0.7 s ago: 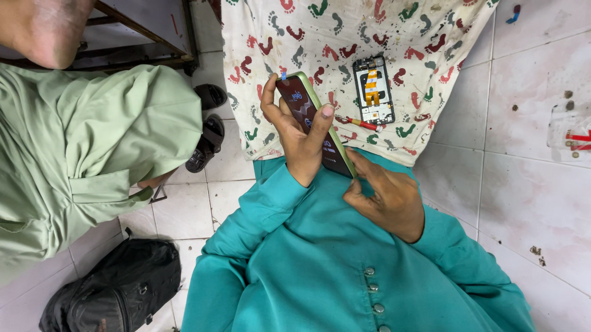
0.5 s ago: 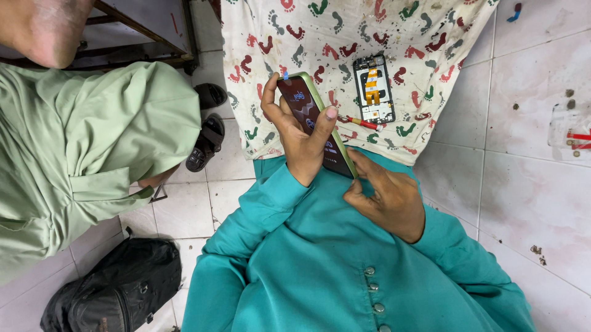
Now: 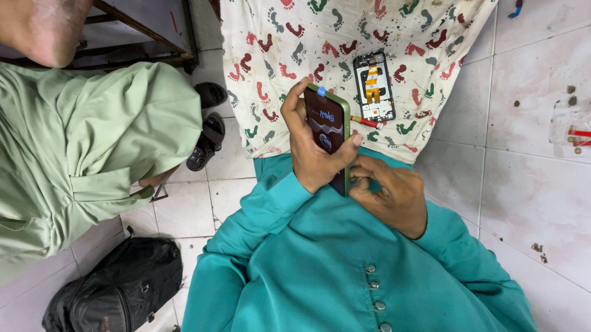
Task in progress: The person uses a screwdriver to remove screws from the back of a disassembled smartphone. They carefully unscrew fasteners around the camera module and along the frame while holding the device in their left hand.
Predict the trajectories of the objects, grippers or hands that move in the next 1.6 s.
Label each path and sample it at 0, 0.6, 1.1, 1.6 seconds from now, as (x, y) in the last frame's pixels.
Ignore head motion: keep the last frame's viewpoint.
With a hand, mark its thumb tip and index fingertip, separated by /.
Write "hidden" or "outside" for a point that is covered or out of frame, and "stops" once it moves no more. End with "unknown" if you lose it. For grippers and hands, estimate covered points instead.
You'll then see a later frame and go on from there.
green-edged smartphone with red screen film: (329, 136) (338, 148) (366, 117) (311, 125)
left hand: (360, 135)/(303, 83) (356, 141)/(312, 94) (330, 128)/(327, 106) (321, 123)/(324, 104)
right hand: (357, 174)/(354, 152) (369, 165)/(375, 110) (415, 109)/(458, 68) (351, 169)/(344, 141)

